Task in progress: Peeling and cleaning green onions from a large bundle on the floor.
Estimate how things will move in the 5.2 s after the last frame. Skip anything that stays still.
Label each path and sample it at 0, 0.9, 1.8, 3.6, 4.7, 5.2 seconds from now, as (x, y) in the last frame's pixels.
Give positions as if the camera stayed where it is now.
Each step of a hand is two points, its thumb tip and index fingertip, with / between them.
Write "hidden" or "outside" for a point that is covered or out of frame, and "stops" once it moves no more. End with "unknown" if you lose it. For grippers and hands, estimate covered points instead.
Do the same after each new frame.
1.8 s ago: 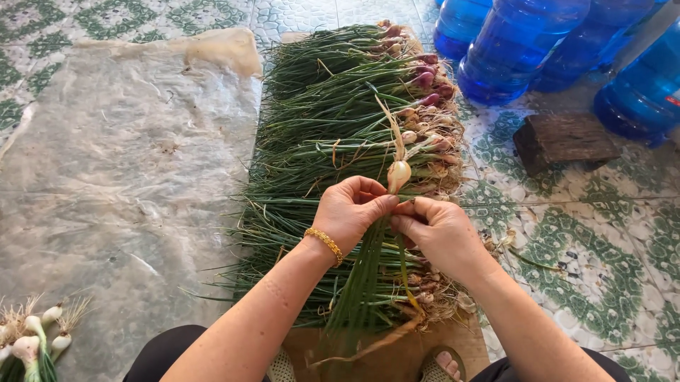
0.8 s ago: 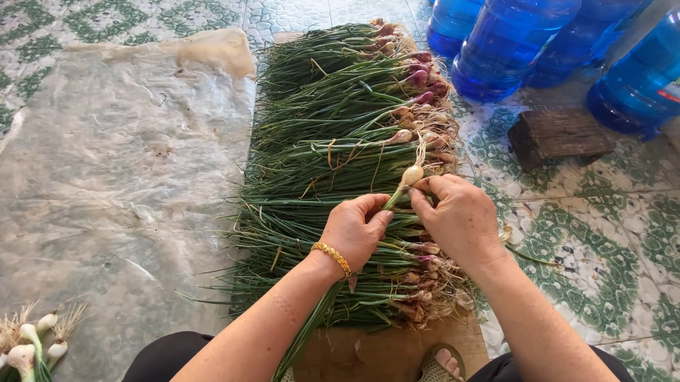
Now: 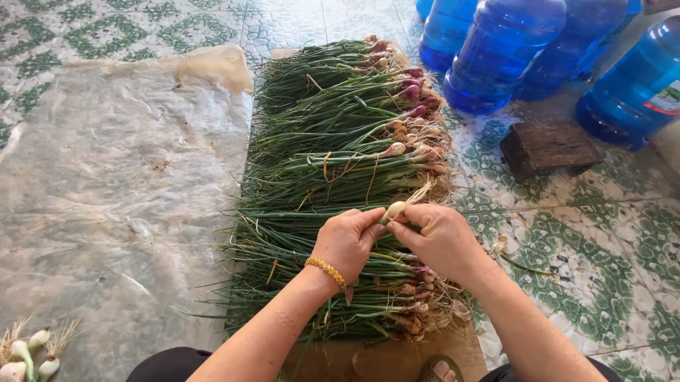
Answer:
green onion with small white bulb: (374, 225) (363, 232) (368, 240) hidden hidden hidden
green onion with oval bulb: (354, 158) (354, 158) (354, 158) (354, 158) (380, 164) (369, 204)
left hand: (381, 225)/(386, 209) (362, 211)/(371, 196) (373, 228)/(382, 208) unknown
right hand: (395, 222)/(400, 234) (457, 215)/(471, 222) (452, 186)/(462, 194) (441, 212)/(437, 209) (420, 186)/(423, 172) (424, 190)/(421, 183)

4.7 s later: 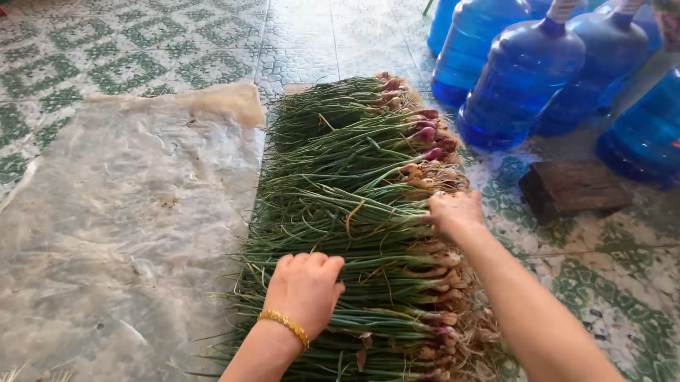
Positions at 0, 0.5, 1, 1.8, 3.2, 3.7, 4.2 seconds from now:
green onion with oval bulb: (391, 214) (383, 343) (381, 317) (368, 321) (366, 328) (323, 280) (322, 298)
left hand: (338, 286)/(336, 271) (395, 289)/(391, 253) (388, 282)/(393, 262) (383, 277)/(382, 249) (387, 271)/(392, 270) (318, 228)/(331, 218) (321, 234)/(333, 220)
right hand: (433, 229)/(437, 214) (444, 270)/(441, 261) (414, 287)/(449, 195) (403, 273)/(395, 277) (402, 281)/(397, 285) (580, 236)/(564, 229) (570, 329)/(593, 327)

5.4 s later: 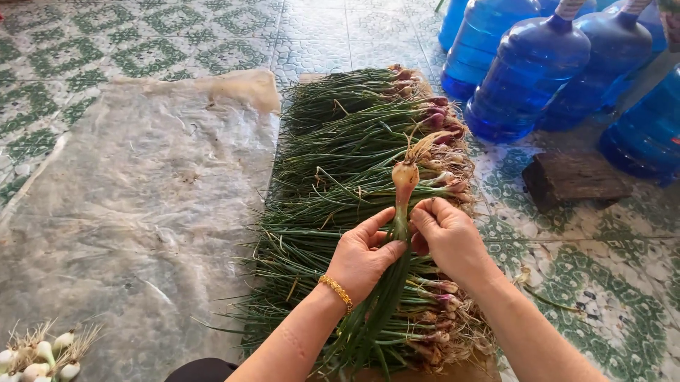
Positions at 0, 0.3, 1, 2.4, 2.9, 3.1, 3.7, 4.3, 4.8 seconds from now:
green onion with oval bulb: (397, 242) (390, 245) (392, 247) (395, 253) (393, 253) (394, 254) (396, 257) (386, 251) (392, 254)
left hand: (404, 248)/(394, 212) (398, 248)/(389, 217) (394, 255)/(397, 229) (411, 261)/(397, 222) (406, 263)/(390, 223) (406, 263)/(389, 221) (408, 266)/(391, 228) (389, 248)/(392, 224) (398, 263)/(391, 225)
right hand: (416, 211)/(411, 216) (413, 217)/(415, 210) (440, 216)/(431, 209) (415, 228)/(412, 226) (414, 229)/(412, 233) (412, 223)/(408, 224) (418, 225)/(419, 229) (423, 227)/(412, 222) (408, 231)/(404, 235)

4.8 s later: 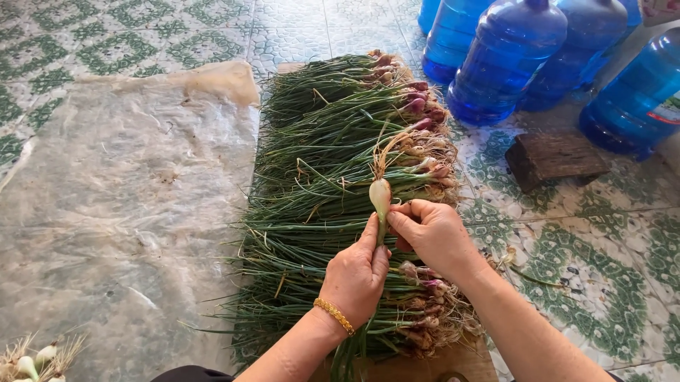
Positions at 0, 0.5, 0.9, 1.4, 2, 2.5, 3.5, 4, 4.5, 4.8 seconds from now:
green onion with oval bulb: (377, 244) (378, 245) (376, 242) (355, 238) (316, 228) (294, 200) hidden hidden hidden hidden
green onion with large round bulb: hidden hidden hidden hidden hidden hidden hidden (375, 233) (411, 199) (411, 220)
left hand: (383, 253)/(375, 215) (382, 252)/(377, 216) (375, 243)/(379, 220) (369, 227)/(373, 212) (316, 189)/(324, 180) (264, 164)/(263, 146) unknown
right hand: (392, 220)/(389, 224) (393, 224)/(392, 227) (398, 225)/(400, 227) (423, 236)/(417, 244) (566, 212)/(562, 223) (496, 224)/(490, 214) (453, 229)/(447, 223) (436, 233)/(432, 223) (466, 181)/(459, 168) (459, 179)/(448, 146)

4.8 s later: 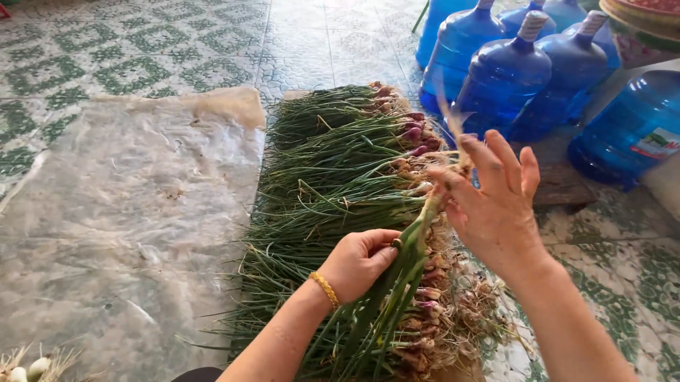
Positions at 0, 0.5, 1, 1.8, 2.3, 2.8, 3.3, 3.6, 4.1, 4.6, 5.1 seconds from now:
green onion with large round bulb: (409, 244) (392, 251) (510, 214) (373, 218) (351, 218) (385, 247) (375, 253) (357, 250) (374, 261) (377, 266) (379, 267)
left hand: (393, 253)/(407, 241) (383, 249)/(387, 238) (376, 381)/outside (390, 212)/(390, 194) (364, 206)/(354, 183) (402, 254)/(387, 218) (384, 258)/(387, 231) (364, 247)/(370, 230) (385, 260)/(386, 238) (383, 262)/(388, 243) (395, 265)/(384, 232)
right hand: (453, 207)/(443, 178) (404, 201)/(407, 197) (573, 180)/(571, 176) (392, 253)/(415, 217) (407, 298)/(404, 292) (400, 234)/(410, 240) (473, 220)/(474, 227) unknown

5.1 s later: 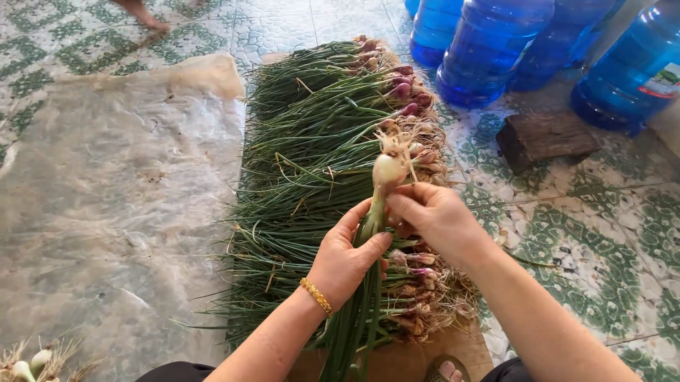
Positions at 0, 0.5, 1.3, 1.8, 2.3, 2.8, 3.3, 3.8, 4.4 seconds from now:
green onion with large round bulb: (370, 239) (369, 242) (364, 246) (355, 246) (360, 248) (369, 251) (348, 233) (361, 246) (330, 236)
left hand: (385, 235)/(374, 201) (382, 238)/(374, 203) (372, 246)/(363, 211) (368, 246)/(360, 209) (372, 248)/(364, 211) (383, 246)/(387, 217) (350, 212)/(357, 185) (368, 232)/(368, 193) (337, 210)/(361, 191)
right hand: (391, 202)/(388, 200) (407, 190)/(400, 197) (407, 191)/(419, 197) (417, 198)/(409, 191) (394, 196)/(396, 195) (454, 158)/(458, 167) (462, 185)/(478, 198) (390, 186)/(387, 205) (515, 147)/(533, 147)

